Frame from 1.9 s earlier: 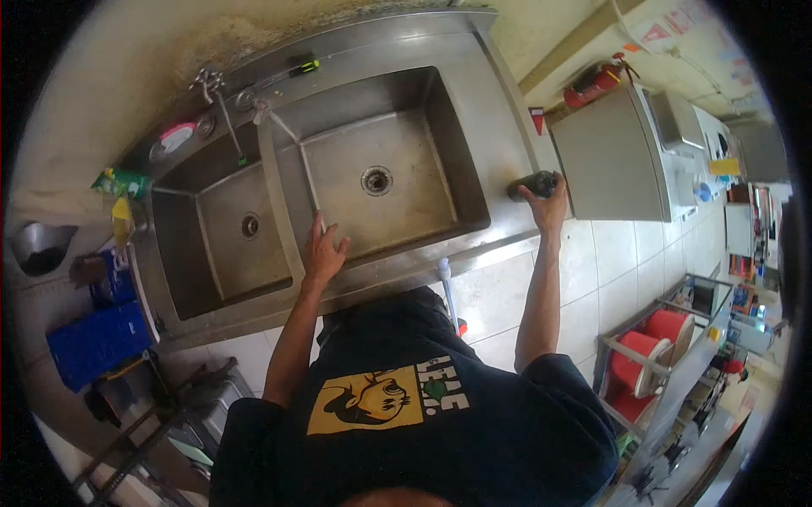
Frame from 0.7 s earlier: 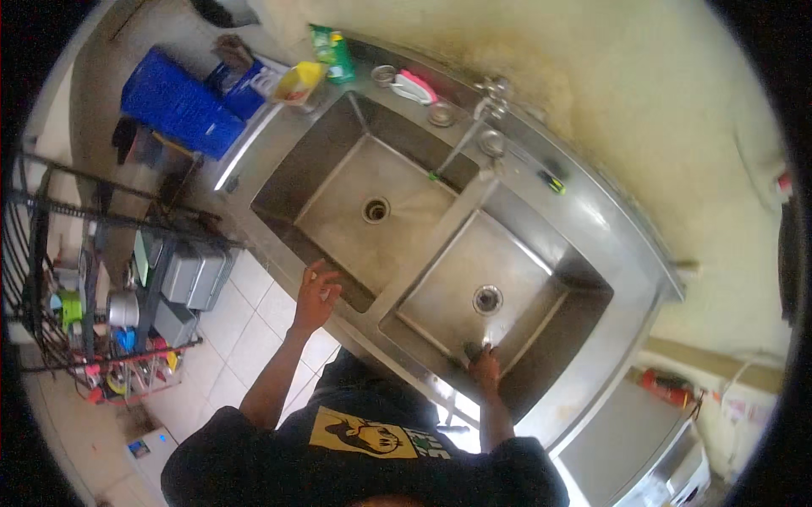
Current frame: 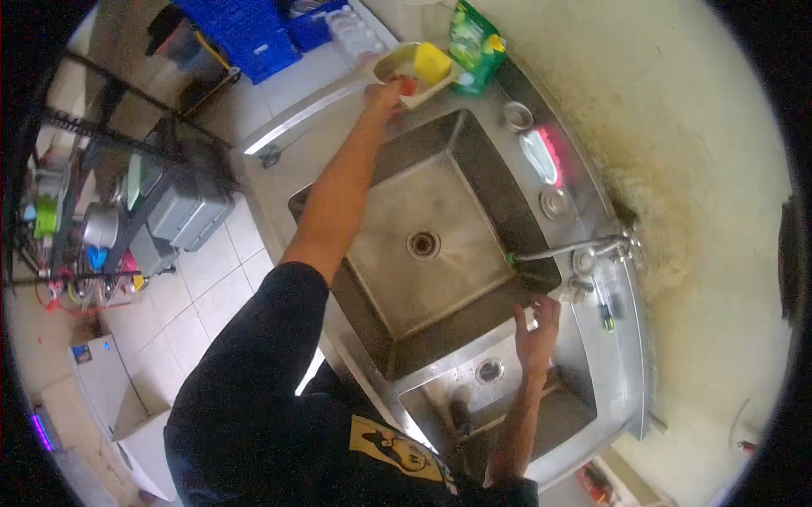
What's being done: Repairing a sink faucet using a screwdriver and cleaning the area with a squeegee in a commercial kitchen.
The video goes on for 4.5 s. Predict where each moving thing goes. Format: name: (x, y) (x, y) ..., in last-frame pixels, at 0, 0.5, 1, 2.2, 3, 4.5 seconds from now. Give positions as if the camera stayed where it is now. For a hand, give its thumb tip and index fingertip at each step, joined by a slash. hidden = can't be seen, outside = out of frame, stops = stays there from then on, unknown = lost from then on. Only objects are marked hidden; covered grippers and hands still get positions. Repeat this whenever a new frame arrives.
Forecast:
square metal tub with yellow sponge: (415, 72) (393, 204) (414, 256) (406, 278) stops
green dish soap pouch: (475, 48) (475, 48) (475, 48) (445, 55) (353, 228) (352, 228)
pink and white scrub brush: (542, 156) (542, 156) (542, 156) (542, 156) (534, 141) (635, 258)
round metal strainer cup: (516, 117) (516, 117) (516, 117) (516, 117) (516, 117) (501, 96)
left hand: (396, 68)/(385, 76) (369, 225)/(363, 224) (408, 272)/(398, 266) (429, 44)/(441, 31) (348, 225)/(336, 218) (488, 110)/(489, 94)
right hand: (520, 306)/(534, 296) (473, 243)/(485, 226) (272, 155)/(271, 146) (428, 291)/(437, 280) (515, 157)/(535, 139) (637, 275)/(636, 278)

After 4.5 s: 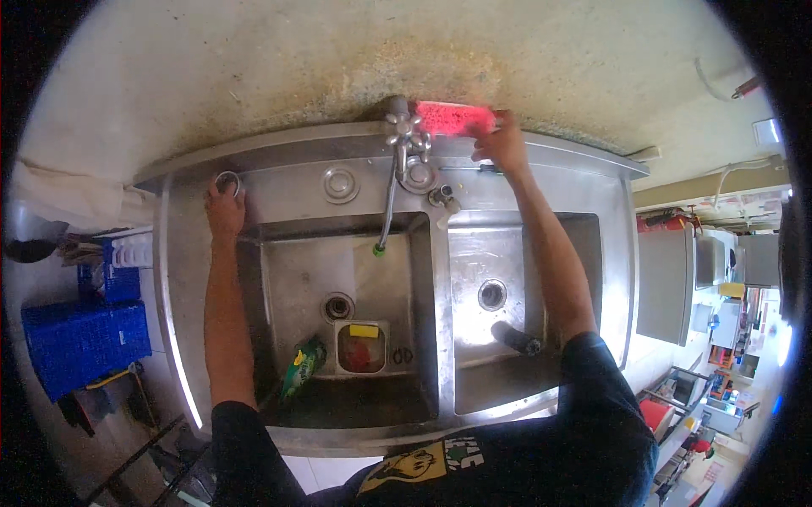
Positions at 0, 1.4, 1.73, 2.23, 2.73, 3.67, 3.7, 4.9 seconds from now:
round metal strainer cup: (227, 185) hidden (299, 312) stops
round metal drain lid: (339, 184) (340, 187) (335, 236) (332, 304) hidden hidden hidden (331, 289)
round metal drain lid: (419, 176) (419, 176) (415, 185) (436, 270) hidden hidden hidden hidden
swivel faucet spout with green nozzle: (388, 209) (388, 209) (388, 209) (388, 209) (388, 209) (346, 196) (346, 194) (362, 193)
left hand: (243, 192)/(229, 182) (349, 199)/(346, 169) (345, 240)/(327, 220) (335, 306)/(329, 298) (342, 296)/(338, 276) (378, 182)/(360, 188) (378, 180)/(359, 184) (236, 188)/(211, 182)
right hand: (478, 120)/(482, 119) (421, 200)/(418, 181) (406, 192)/(417, 172) (433, 280)/(439, 254) (463, 324)/(469, 318) (411, 183)/(418, 166) (406, 199)/(409, 184) (318, 182)/(317, 185)

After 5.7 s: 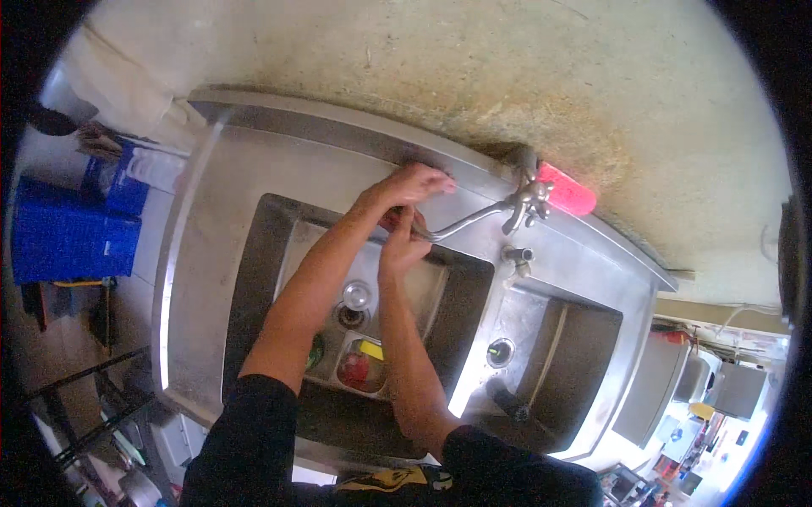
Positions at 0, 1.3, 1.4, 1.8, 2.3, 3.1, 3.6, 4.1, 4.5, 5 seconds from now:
swivel faucet spout with green nozzle: (454, 227) (444, 226) (450, 232) (449, 233) (450, 236) (450, 228) (452, 229) (435, 224) (452, 225) (452, 224)
left hand: (446, 185)/(450, 185) (390, 225)/(383, 195) (388, 222)/(377, 190) (386, 239)/(381, 207) (371, 226)/(368, 217) (420, 250)/(423, 223) (448, 275)/(456, 250) (265, 155)/(231, 147) (331, 183)/(320, 165) (241, 243)/(240, 216)
right hand: (404, 205)/(401, 203) (402, 202)/(393, 202) (412, 211)/(402, 212) (410, 213)/(399, 216) (412, 216)/(402, 219) (406, 209)/(398, 213) (405, 208)/(392, 212) (392, 203)/(382, 208) (407, 202)/(396, 204) (400, 202)/(394, 204)

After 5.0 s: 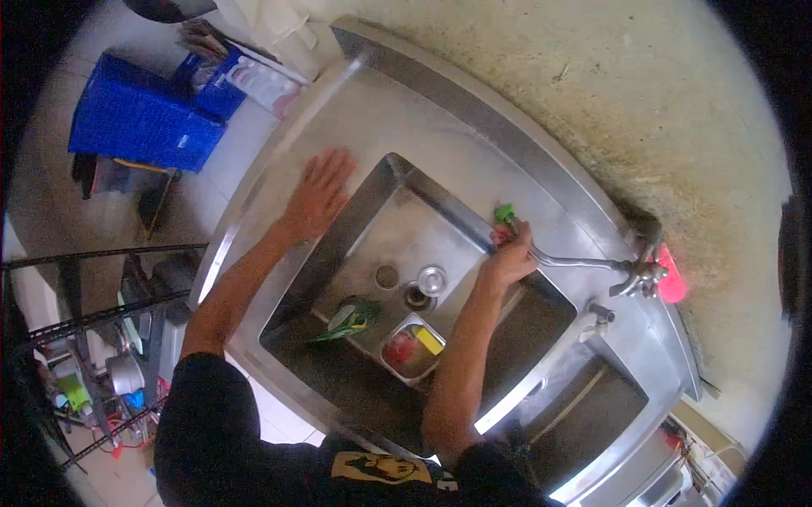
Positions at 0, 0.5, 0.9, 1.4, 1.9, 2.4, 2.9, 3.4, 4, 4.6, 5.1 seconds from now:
swivel faucet spout with green nozzle: (561, 261) (566, 266) (564, 265) (567, 266) (568, 265) (574, 271) (576, 270) (575, 271) (574, 269) (575, 264) (577, 282)
left hand: (349, 191)/(359, 163) (353, 93)/(352, 71) (312, 230)/(316, 199) (361, 163)/(357, 134) (261, 240)/(252, 212) (321, 247)/(327, 229) (341, 244)/(347, 223) (302, 204)/(303, 175) (282, 297)/(261, 276) (257, 321)/(232, 309) (467, 337)/(466, 335)
right hand: (527, 220)/(519, 219) (528, 225)/(519, 224) (529, 226)/(520, 222) (529, 227)/(520, 224) (530, 230)/(520, 228) (534, 236)/(523, 236) (536, 235)/(527, 234) (537, 235)/(527, 234) (537, 234)/(525, 232) (534, 232)/(524, 231) (543, 269)/(524, 279)

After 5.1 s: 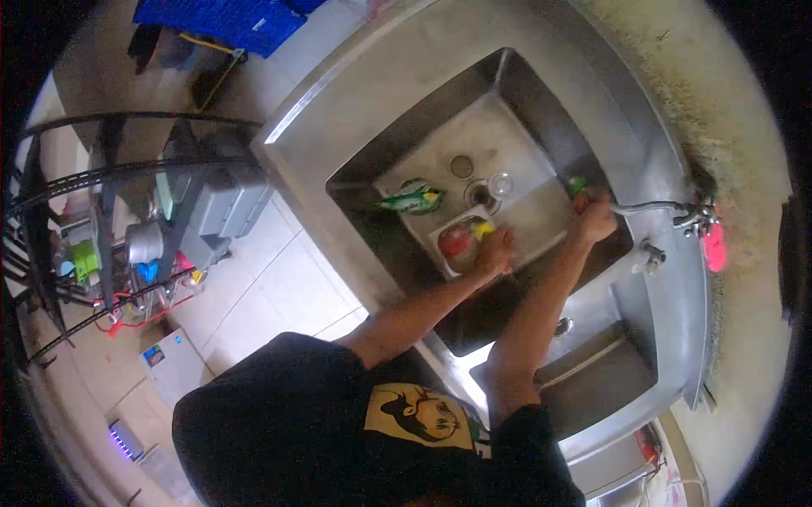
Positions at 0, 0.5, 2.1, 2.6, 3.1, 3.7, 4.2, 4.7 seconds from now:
swivel faucet spout with green nozzle: (633, 208) (621, 227) (633, 224) (645, 229) (644, 210) (650, 222) (651, 215) (656, 213)
left hand: (518, 238)/(516, 238) (527, 202)/(528, 204) (600, 233)/(603, 232) (645, 268)/(651, 258) (655, 249)/(654, 235) (660, 255)/(656, 240) (669, 241)/(659, 225) (670, 238)/(663, 222)
right hand: (606, 184)/(585, 191) (596, 219)/(578, 228) (615, 271)/(606, 266) (657, 290)/(646, 283) (657, 258)/(658, 240) (675, 240)/(664, 232) (651, 244)/(667, 249) (633, 239)/(642, 222)

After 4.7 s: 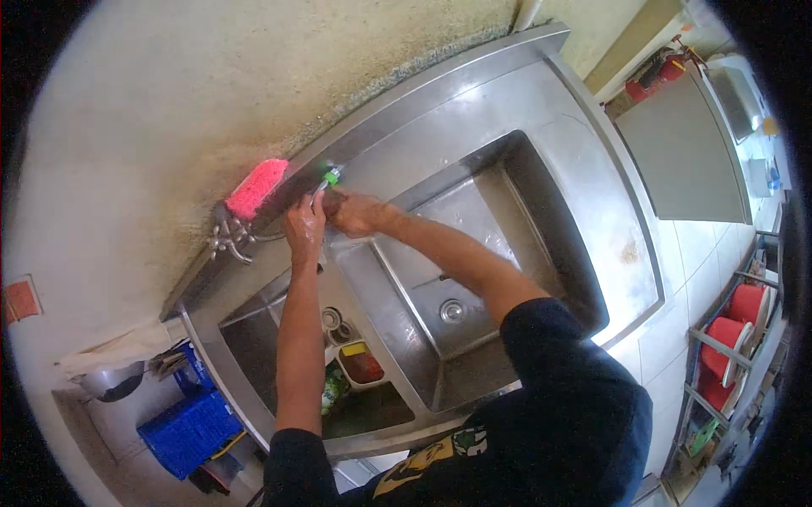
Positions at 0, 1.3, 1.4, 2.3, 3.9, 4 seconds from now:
right hand: (339, 225)/(322, 216) (436, 116)/(461, 94) (397, 164)/(409, 132) (565, 128)/(558, 101) (628, 206)/(643, 182) (625, 189)/(638, 165)

